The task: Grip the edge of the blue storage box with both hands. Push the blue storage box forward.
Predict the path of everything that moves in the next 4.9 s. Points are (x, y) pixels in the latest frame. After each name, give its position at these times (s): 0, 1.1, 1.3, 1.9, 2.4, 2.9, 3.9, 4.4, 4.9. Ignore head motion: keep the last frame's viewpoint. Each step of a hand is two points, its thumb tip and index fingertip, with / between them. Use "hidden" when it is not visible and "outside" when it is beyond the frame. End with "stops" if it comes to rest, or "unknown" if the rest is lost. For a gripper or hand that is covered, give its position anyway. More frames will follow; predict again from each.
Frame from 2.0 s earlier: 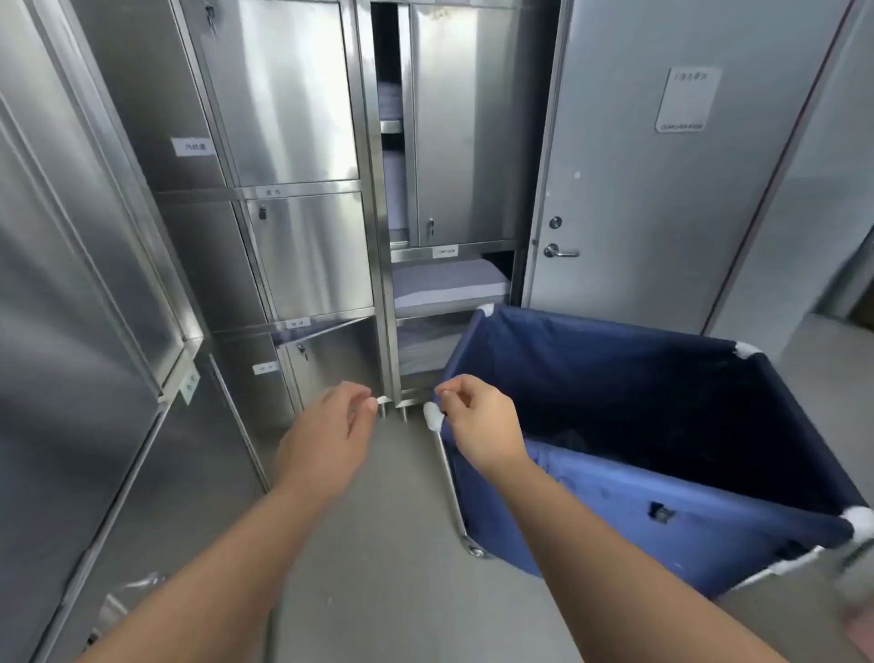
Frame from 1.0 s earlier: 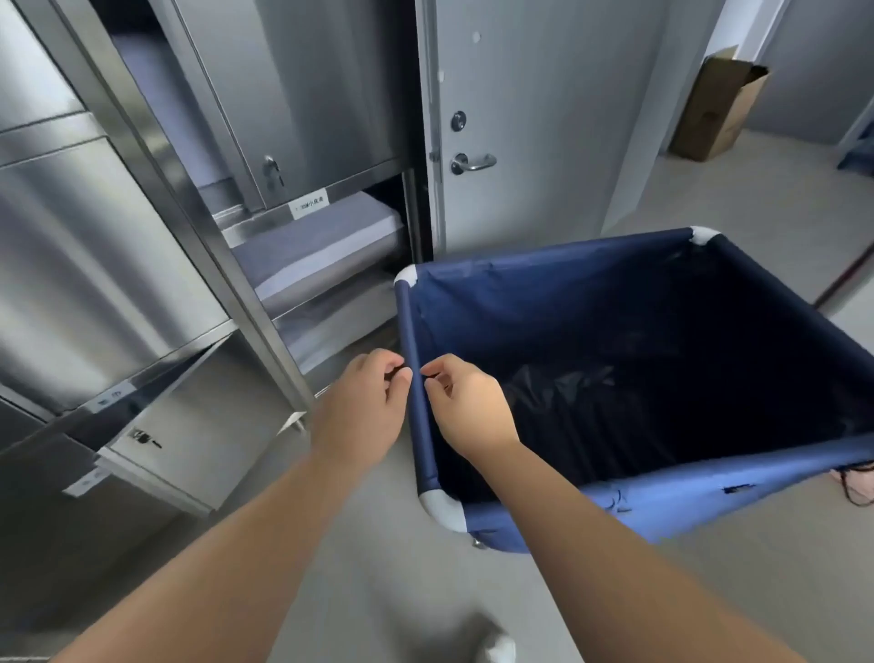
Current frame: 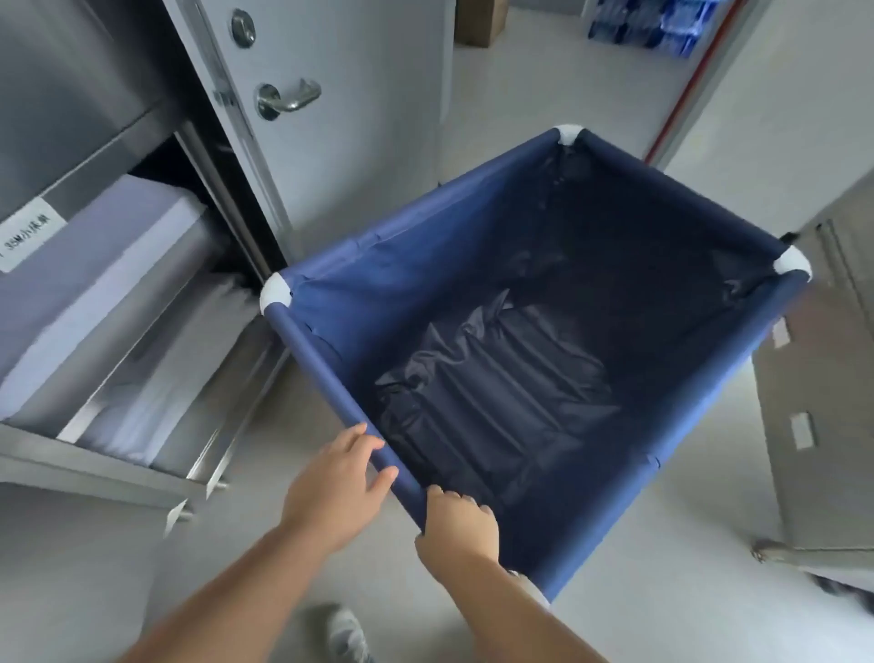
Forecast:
blue fabric storage cart: (533, 335) (523, 297) (513, 298) (499, 284) (497, 283) (514, 283) (527, 242) (536, 214) (548, 185)
left hand: (390, 465)/(378, 438) (426, 407)/(435, 373) (420, 414)/(432, 384) (444, 435)/(456, 411) (458, 432)/(446, 406) (444, 421)/(425, 372) (484, 313)/(461, 294) (497, 265)/(474, 259) (514, 210)/(491, 212)
right hand: (429, 528)/(433, 506) (546, 479)/(534, 469) (573, 490)/(556, 480) (573, 458)/(574, 453) (499, 442)/(526, 446) (484, 425)/(517, 382) (514, 322)/(538, 303) (530, 265)/(550, 258) (543, 211)/(560, 211)

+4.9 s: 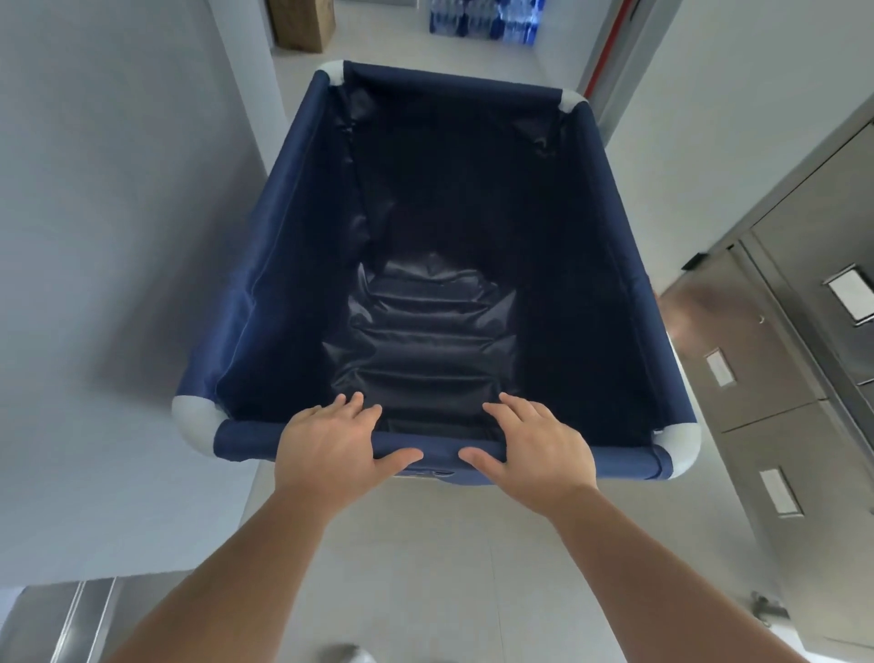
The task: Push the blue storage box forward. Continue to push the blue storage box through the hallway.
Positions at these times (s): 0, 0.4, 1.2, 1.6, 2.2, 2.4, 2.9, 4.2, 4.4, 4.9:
blue fabric storage cart: (440, 271) (441, 211) (441, 134) (438, 91) (446, 45) (448, 31) (448, 9) outside outside outside
left hand: (413, 448)/(372, 423) (424, 364)/(386, 346) (426, 244)/(390, 247) (425, 186)/(393, 201) (428, 124)/(400, 139) (430, 103)/(404, 121) (432, 82)/(408, 97) (444, 18)/(425, 35) (448, 4)/(429, 25) outside/(437, 12)
right hand: (465, 446)/(486, 399) (468, 355)/(487, 335) (461, 241)/(476, 241) (456, 190)/(472, 191) (454, 126)/(472, 139) (455, 108)/(471, 122) (457, 75)/(470, 99) (464, 18)/(476, 39) (466, 10)/(477, 32) outside/(485, 21)

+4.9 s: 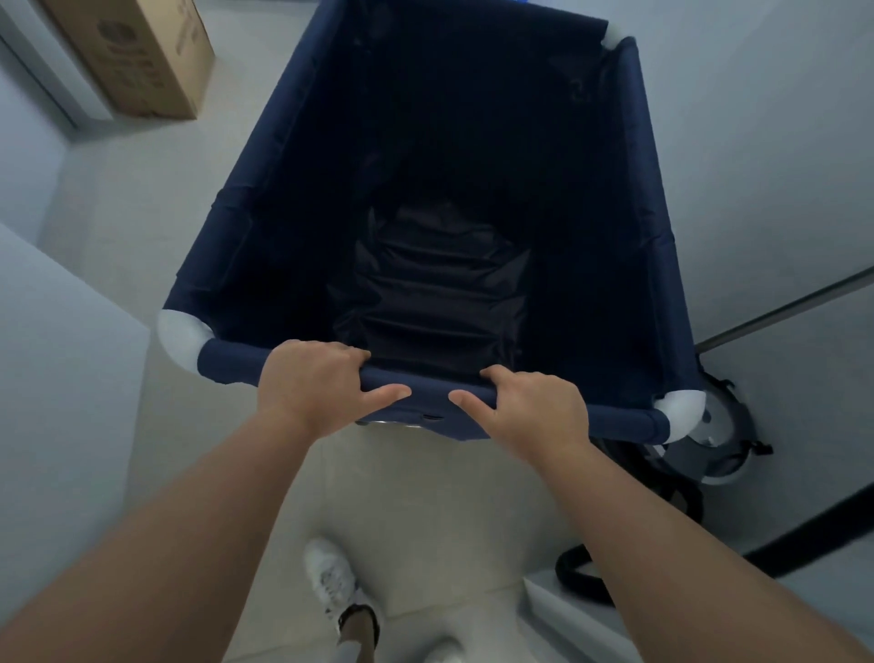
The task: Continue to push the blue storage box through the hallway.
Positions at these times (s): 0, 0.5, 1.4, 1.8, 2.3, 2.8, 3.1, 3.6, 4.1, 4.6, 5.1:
blue fabric storage cart: (451, 208) (468, 125) (505, 49) (517, 24) outside outside outside outside outside outside outside
left hand: (405, 383)/(364, 362) (420, 269)/(379, 270) (464, 147)/(424, 165) (480, 116)/(439, 137) (491, 78)/(452, 101) (501, 61)/(465, 84) (509, 50)/(472, 76) (528, 38)/(486, 65) (560, 34)/(517, 63) (537, 17)/(510, 43) (541, 7)/(514, 36)
right hand: (457, 389)/(490, 381) (464, 273)/(495, 290) (494, 181)/(521, 186) (518, 156)/(532, 159) (514, 103)/(529, 111) (533, 96)/(538, 103) (541, 90)/(545, 97) (575, 83)/(571, 83) (602, 76)/(595, 81) (595, 67)/(598, 67) (597, 56)/(595, 57)

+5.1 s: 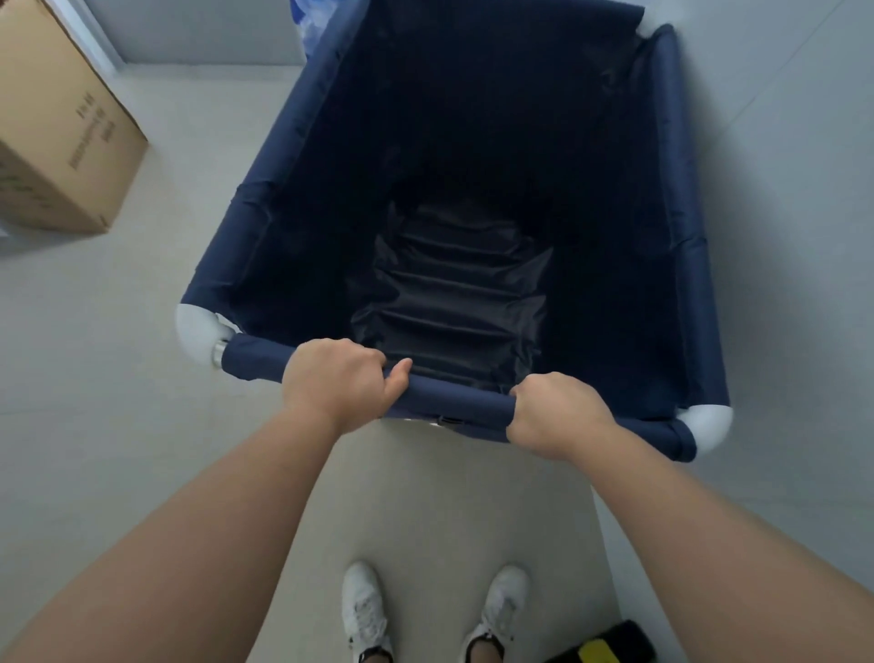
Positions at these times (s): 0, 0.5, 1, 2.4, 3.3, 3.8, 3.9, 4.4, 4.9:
blue fabric storage cart: (471, 212) (511, 211) (531, 203) (550, 179) (585, 169) (585, 177) (586, 176) (589, 166) (583, 157)
left hand: (408, 358)/(367, 384) (483, 369)/(439, 398) (486, 350)/(446, 383) (544, 336)/(506, 371) (585, 321)/(545, 356) (585, 334)/(544, 368) (586, 332)/(546, 366) (579, 317)/(543, 351) (577, 298)/(542, 295)
right hand: (523, 422)/(520, 423) (600, 415)/(598, 419) (565, 412)/(568, 379) (602, 376)/(598, 375) (676, 350)/(670, 354) (669, 363)/(653, 364) (670, 363)/(658, 365) (629, 327)/(618, 335) (624, 290)/(625, 265)

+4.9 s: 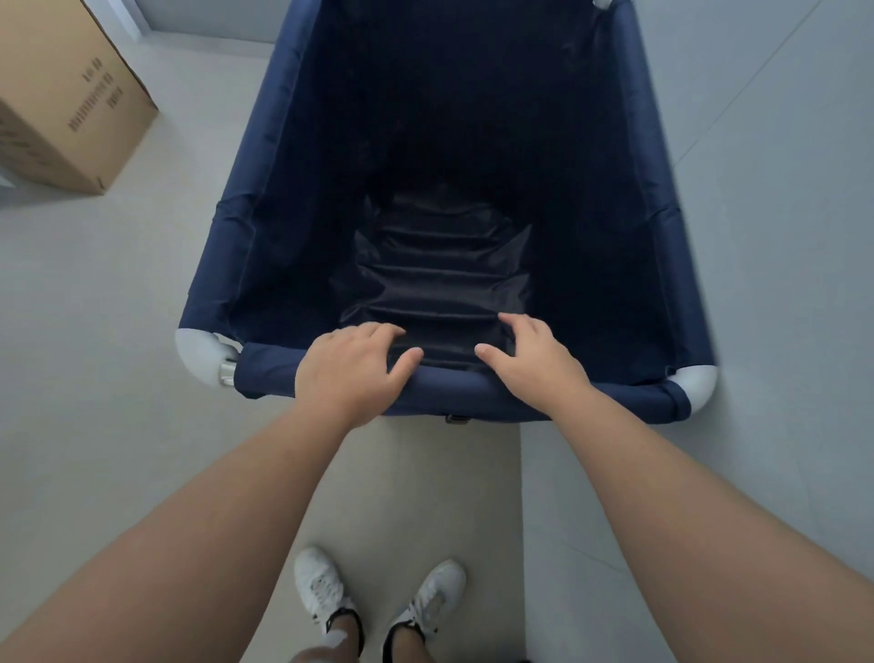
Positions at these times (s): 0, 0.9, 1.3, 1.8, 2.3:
left hand: (415, 346)/(400, 334) (403, 351)/(396, 331) (401, 356)/(396, 334) (401, 363)/(398, 339) (399, 367)/(394, 351)
right hand: (481, 342)/(503, 312) (501, 345)/(528, 330) (496, 360)/(523, 344) (490, 368)/(515, 348) (495, 362)/(515, 348)

